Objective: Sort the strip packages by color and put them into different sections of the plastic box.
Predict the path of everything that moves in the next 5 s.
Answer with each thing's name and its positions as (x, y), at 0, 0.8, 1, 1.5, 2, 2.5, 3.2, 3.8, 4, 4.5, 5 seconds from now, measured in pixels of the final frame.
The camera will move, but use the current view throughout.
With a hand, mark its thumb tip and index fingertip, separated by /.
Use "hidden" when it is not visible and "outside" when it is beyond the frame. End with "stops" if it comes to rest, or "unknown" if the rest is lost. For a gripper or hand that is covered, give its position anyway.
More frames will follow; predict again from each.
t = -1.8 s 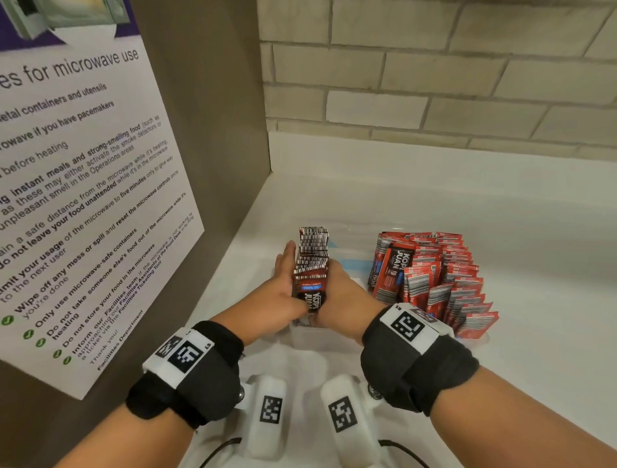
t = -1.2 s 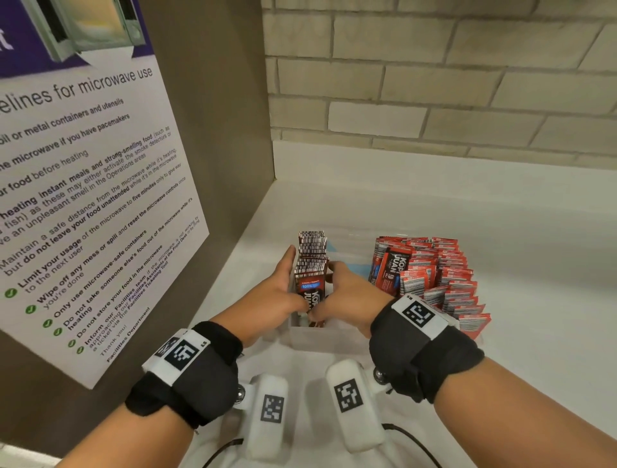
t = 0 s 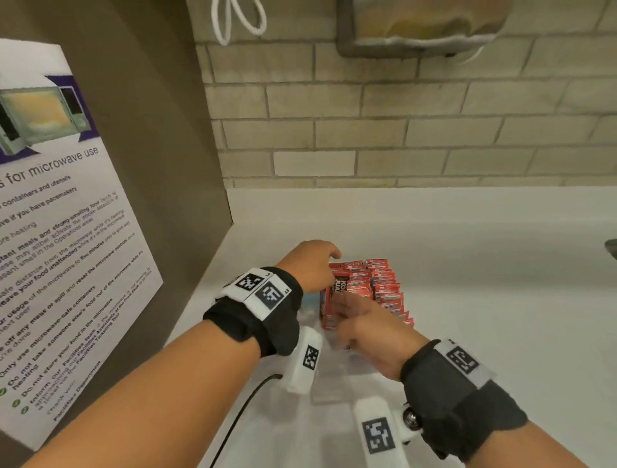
bunch of red coffee sachets: (335, 292) (332, 295) (334, 287) (310, 244) (272, 296) (179, 292) (203, 275) (181, 264) (207, 266) (181, 261) (205, 295)
Kopi Juan coffee sachet: hidden hidden hidden hidden hidden hidden (229, 267) (265, 234) (269, 218) (238, 278) (258, 335)
left hand: (330, 272)/(339, 250) (330, 274)/(336, 253) (331, 261)/(336, 241) (303, 204)/(309, 172) (248, 284)/(269, 262) (192, 277)/(217, 264) (228, 272)/(236, 249) (220, 251)/(213, 228) (243, 255)/(238, 244) (214, 276)/(206, 234) (231, 310)/(223, 284)
right hand: (333, 345)/(313, 308) (336, 338)/(330, 294) (330, 337)/(324, 299) (334, 256)/(343, 213) (247, 311)/(249, 279) (153, 321)/(216, 276) (238, 274)/(243, 271) (292, 239)/(275, 236) (297, 234)/(274, 219) (267, 270)/(255, 248) (269, 338)/(272, 334)

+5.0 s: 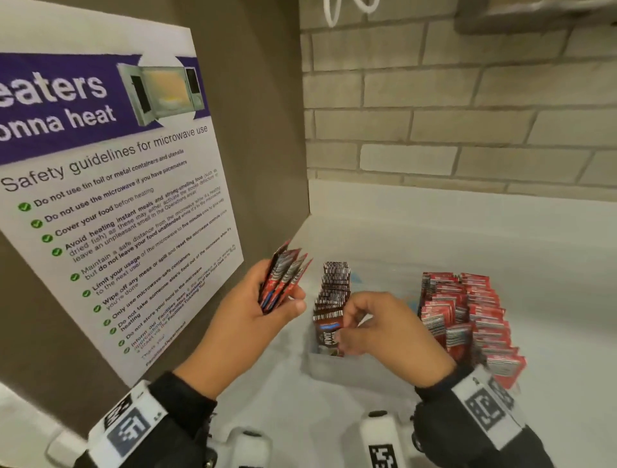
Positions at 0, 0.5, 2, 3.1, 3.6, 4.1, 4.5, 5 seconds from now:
bunch of red coffee sachets: (281, 280) (283, 291) (289, 284) (300, 270) (264, 256) (303, 301) (295, 301) (278, 277)
Kopi Juan coffee sachet: hidden hidden hidden (333, 240) (321, 291) (330, 336) (332, 335) (327, 341)
left hand: (304, 301)/(300, 273) (311, 315)/(300, 289) (296, 262)/(312, 265) (328, 283)/(336, 264) (297, 284)/(290, 261) (319, 318)/(323, 305) (323, 325)/(318, 292) (296, 295)/(298, 273)
right hand: (338, 339)/(342, 335) (337, 343)/(351, 334) (301, 305)/(322, 289) (350, 255)/(334, 236) (342, 297)/(344, 293) (361, 280)/(375, 285) (326, 346)/(347, 299) (334, 323)/(357, 278)

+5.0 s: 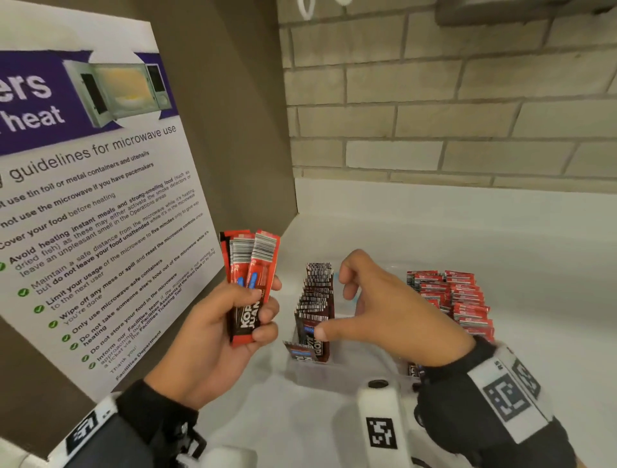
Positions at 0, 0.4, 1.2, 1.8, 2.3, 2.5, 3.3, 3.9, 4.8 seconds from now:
bunch of red coffee sachets: (249, 284) (281, 292) (236, 251) (239, 312) (260, 321) (255, 321) (256, 313) (240, 296) (255, 229)
Kopi Juan coffee sachet: hidden (301, 298) (308, 285) (321, 321) (309, 337) (310, 332) (310, 332) (310, 332) hidden
left hand: (264, 304)/(273, 278) (310, 320)/(310, 292) (294, 290)/(275, 253) (278, 355)/(267, 316) (291, 356)/(283, 325) (290, 360)/(279, 328) (279, 323)/(285, 300) (262, 277)/(272, 287) (255, 204)/(291, 206)
right hand: (311, 329)/(336, 281) (331, 268)/(314, 235) (331, 280)/(330, 280) (326, 327)/(331, 327) (324, 354)/(328, 347) (332, 353)/(339, 344) (343, 267)/(297, 283) (349, 252)/(346, 249) (319, 265)/(305, 254)

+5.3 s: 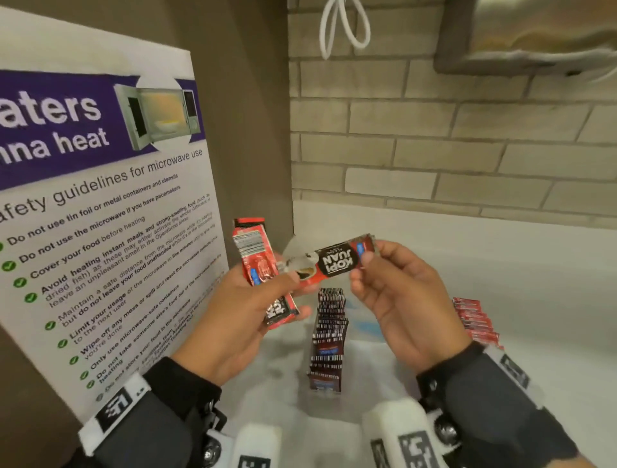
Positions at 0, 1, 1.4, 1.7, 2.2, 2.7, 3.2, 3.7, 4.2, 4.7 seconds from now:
bunch of red coffee sachets: (262, 272) (258, 333) (267, 344) (263, 343) (288, 331) (253, 305) (323, 242) hidden hidden hidden
Kopi Juan coffee sachet: (330, 262) (336, 361) (329, 380) stops
Kopi Juan coffee sachet: hidden hidden hidden hidden hidden hidden hidden (361, 209) (362, 230) (363, 241)
Kopi Juan coffee sachet: hidden hidden hidden hidden hidden hidden hidden (369, 202) (317, 225) (323, 280)
left hand: (300, 271)/(296, 258) (290, 338)/(284, 338) (307, 351)/(292, 353) (285, 341)/(288, 350) (305, 318)/(315, 303) (280, 285)/(286, 292) (330, 240)/(344, 229) (346, 197)/(382, 206) (341, 225)/(346, 214) (356, 294)/(350, 265)
right hand: (361, 256)/(362, 249) (350, 345)/(357, 342) (334, 377)/(352, 370) (336, 350)/(361, 330) (351, 291)/(299, 315) (367, 291)/(348, 300) (329, 284)/(335, 258) (371, 262)/(363, 239) (369, 260)/(379, 246) (374, 208)/(375, 189)

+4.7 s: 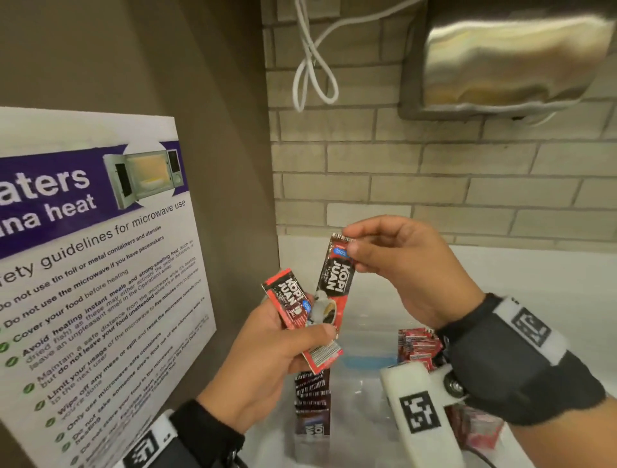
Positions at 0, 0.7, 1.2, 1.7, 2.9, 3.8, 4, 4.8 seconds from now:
Kopi Juan coffee sachet: (334, 284) (342, 349) (340, 354) (341, 357) (341, 357) (339, 422) (338, 420) (340, 379)
Kopi Juan coffee sachet: (302, 319) (229, 309) (241, 318) (260, 316) (298, 319) (286, 317) (287, 319) (285, 323)
left hand: (334, 332)/(327, 303) (257, 302)/(250, 290) (266, 316)/(262, 298) (267, 309)/(279, 296) (296, 319)/(305, 306) (277, 317)/(290, 302) (278, 319)/(291, 306) (275, 322)/(290, 311)
right hand: (346, 249)/(345, 233) (356, 310)/(349, 315) (347, 325)/(346, 316) (347, 306)/(345, 291) (350, 306)/(348, 310) (340, 415)/(342, 406) (346, 411)/(344, 400) (348, 375)/(350, 372)

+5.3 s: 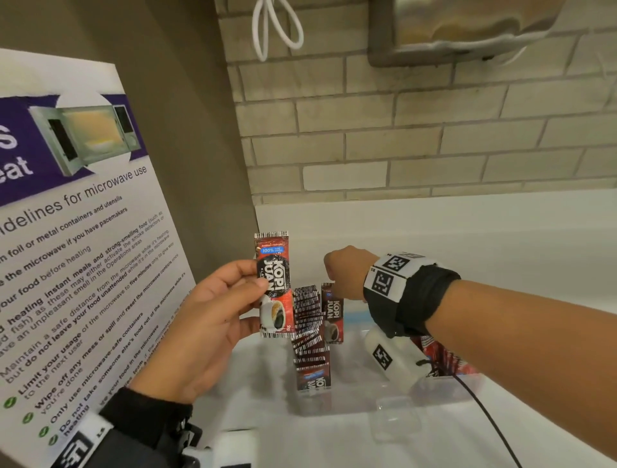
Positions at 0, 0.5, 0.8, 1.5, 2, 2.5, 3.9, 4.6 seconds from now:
Kopi Juan coffee sachet: (275, 284) (275, 286) (277, 289) (284, 294) (300, 281) (349, 273) (342, 315) (336, 316)
left hand: (266, 286)/(278, 272) (267, 290)/(279, 275) (267, 290)/(279, 276) (277, 296)/(287, 278) (295, 277)/(301, 266) (276, 281)/(276, 255) (331, 410)/(319, 347) (328, 414)/(319, 353)
right hand: (334, 282)/(335, 276) (333, 284)/(330, 280) (337, 292)/(328, 278) (341, 280)/(335, 277) (305, 224)/(304, 237) (354, 248)/(351, 243) (335, 295)/(331, 284) (329, 298)/(337, 279)

